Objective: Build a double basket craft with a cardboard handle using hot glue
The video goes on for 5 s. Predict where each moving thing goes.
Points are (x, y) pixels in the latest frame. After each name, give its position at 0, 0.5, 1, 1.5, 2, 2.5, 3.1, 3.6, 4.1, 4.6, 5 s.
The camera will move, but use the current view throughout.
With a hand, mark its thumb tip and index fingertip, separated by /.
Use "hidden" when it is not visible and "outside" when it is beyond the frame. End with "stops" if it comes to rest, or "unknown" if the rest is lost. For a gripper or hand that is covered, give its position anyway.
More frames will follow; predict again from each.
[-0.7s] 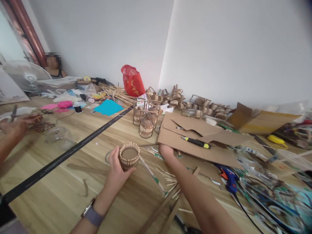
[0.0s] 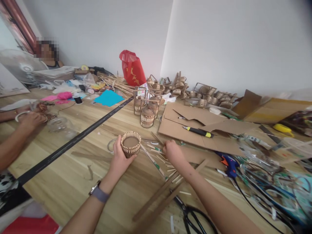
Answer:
small round basket of sticks and cardboard: (131, 141) (132, 142) (136, 144) (222, 188) (264, 215) (237, 193) stops
small round basket of sticks and cardboard: (130, 152) (130, 153) (134, 155) (208, 196) (240, 219) (222, 197) stops
short cardboard strip: (158, 140) (142, 146) (147, 144) (212, 177) (245, 211) (226, 206) (227, 205) (236, 216) (164, 203) (171, 224) (171, 224)
long cardboard strip: (174, 194) (174, 194) (174, 194) (181, 187) (187, 182) (190, 179) (183, 179) (162, 144) (177, 153) (186, 154) (195, 163)
long cardboard strip: (156, 196) (156, 196) (156, 196) hidden hidden hidden hidden (144, 146) (141, 148) (139, 149) (139, 149)
left hand: (134, 152)/(120, 135) (135, 153)/(118, 135) (139, 154)/(126, 136) (190, 183)/(180, 152) (200, 207)/(205, 178) (159, 182)/(163, 185) (150, 186)/(156, 182) (140, 147)/(142, 148) (158, 138)/(161, 136) (163, 139)/(169, 138) (170, 140)/(170, 139)
right hand: (161, 145)/(161, 142) (144, 154)/(139, 153) (146, 153)/(143, 152) (199, 184)/(197, 184) (226, 213)/(227, 217) (215, 209)/(215, 214) (216, 210)/(215, 215) (223, 219)/(220, 220) (171, 229)/(167, 223) (207, 204)/(210, 195) (188, 216)/(188, 210)

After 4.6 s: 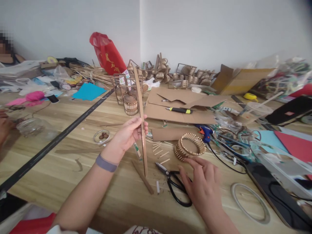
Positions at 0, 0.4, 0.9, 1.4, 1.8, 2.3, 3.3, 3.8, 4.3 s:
long cardboard strip: (141, 120) (145, 125) (134, 122) (128, 139) (125, 147) (125, 151) (115, 153) (104, 142) (98, 136)
black scissors: (174, 181) (174, 181) (174, 181) (176, 184) (184, 188) (182, 188) (184, 191) (167, 193) (171, 193)
left hand: (141, 120)/(146, 117) (148, 120)/(148, 119) (171, 166)/(167, 169) (166, 163)/(158, 159) (161, 160)/(153, 159) (169, 161)/(162, 161) (162, 157)/(156, 158) (151, 152)/(150, 156) (158, 158)/(155, 163)
right hand: (182, 164)/(184, 157) (166, 176)/(166, 172) (169, 186)/(170, 197) (188, 192)/(175, 179) (190, 199)/(184, 177) (183, 194)/(166, 180) (174, 190)/(169, 184) (172, 185)/(168, 185) (163, 157)/(160, 148)

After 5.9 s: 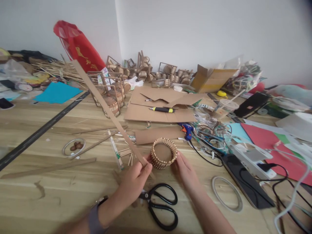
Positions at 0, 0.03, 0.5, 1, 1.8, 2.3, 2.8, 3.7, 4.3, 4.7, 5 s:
small round basket of sticks and cardboard: (164, 152) (164, 152) (161, 154) (161, 154) (161, 151) (180, 147) (185, 164) (185, 164) (185, 162) (181, 153) (157, 139)
long cardboard strip: (112, 117) (111, 117) (85, 117) (86, 131) (67, 114) (66, 108) (81, 122) (151, 115) (248, 147) (227, 89) (173, 70)
blue hot glue gun: (187, 130) (187, 130) (187, 130) (187, 130) (187, 130) (187, 130) (187, 130) (191, 136) (198, 137) (207, 136) (203, 137)
left hand: (153, 163)/(154, 156) (152, 163)/(154, 157) (141, 162)/(142, 160) (140, 162)/(141, 164) (139, 164)/(137, 161) (139, 165)/(138, 161) (141, 166)/(139, 162) (145, 167)/(147, 175) (188, 172)/(186, 180) (179, 146)/(178, 157) (152, 130)/(151, 141)
right hand: (175, 151)/(168, 147) (175, 152)/(167, 147) (186, 154)/(181, 150) (231, 171)/(242, 170) (164, 164)/(160, 161) (182, 161)/(180, 160) (196, 144)/(195, 148) (194, 143)/(194, 142) (197, 148)/(202, 144) (205, 146)/(210, 144) (203, 146)/(205, 145)

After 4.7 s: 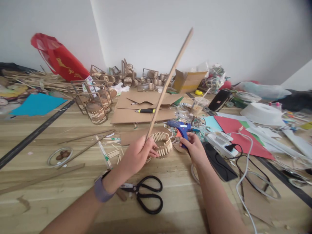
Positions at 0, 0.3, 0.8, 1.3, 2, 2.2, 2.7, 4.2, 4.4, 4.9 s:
small round basket of sticks and cardboard: (160, 144) (139, 135) (125, 136) (125, 136) (123, 134) (124, 135) (127, 139) stops
long cardboard strip: (165, 90) (123, 81) (124, 113) (107, 125) (102, 132) stops
blue hot glue gun: (180, 128) (177, 129) (175, 136) (168, 142) (167, 149) (163, 156) (156, 162) (159, 160) stops
left hand: (154, 137)/(156, 147) (129, 127)/(132, 137) (126, 135)/(127, 141) (111, 136)/(105, 132) (127, 139)/(124, 143) (127, 139)/(123, 144) (132, 142)/(130, 145) (135, 144)/(133, 146) stops
right hand: (179, 137)/(185, 135) (177, 136)/(181, 136) (169, 140)/(172, 144) (162, 147)/(167, 152) (158, 153)/(160, 154) (153, 158)/(156, 157) (149, 163)/(151, 160) (151, 161)/(157, 163) stops

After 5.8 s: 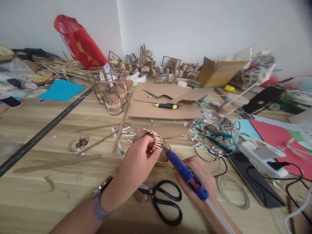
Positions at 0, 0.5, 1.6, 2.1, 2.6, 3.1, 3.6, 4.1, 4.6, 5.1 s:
right hand: (176, 169)/(179, 172) (176, 167)/(184, 176) (176, 168)/(185, 176) (177, 168)/(181, 173) (178, 168)/(182, 174) (178, 167)/(185, 176) (178, 167)/(185, 176) (179, 170)/(176, 168) (179, 169)/(181, 173) (177, 169)/(182, 174)

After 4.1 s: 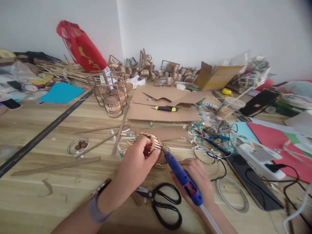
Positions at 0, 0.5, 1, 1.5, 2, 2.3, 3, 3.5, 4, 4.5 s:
small round basket of sticks and cardboard: (148, 144) (148, 144) (148, 144) (147, 145) (147, 144) (147, 144) (146, 142) (151, 143) (163, 158) (162, 159)
blue hot glue gun: (184, 178) (185, 179) (186, 180) (186, 181) (187, 180) (187, 180) (189, 175) (207, 163) (200, 162) (194, 164)
left hand: (157, 148)/(155, 151) (157, 149)/(155, 151) (157, 149)/(155, 151) (157, 149)/(155, 151) (156, 149)/(154, 152) (157, 148)/(154, 152) (156, 149)/(155, 151) (157, 149)/(155, 153) (171, 167)/(169, 171) (172, 168)/(170, 172)
right hand: (178, 172)/(175, 170) (178, 171)/(180, 175) (176, 172)/(181, 176) (177, 171)/(181, 176) (177, 171)/(182, 177) (176, 172)/(183, 178) (175, 169)/(184, 178) (188, 163)/(189, 165) (182, 163)/(187, 165) (177, 164)/(182, 166)

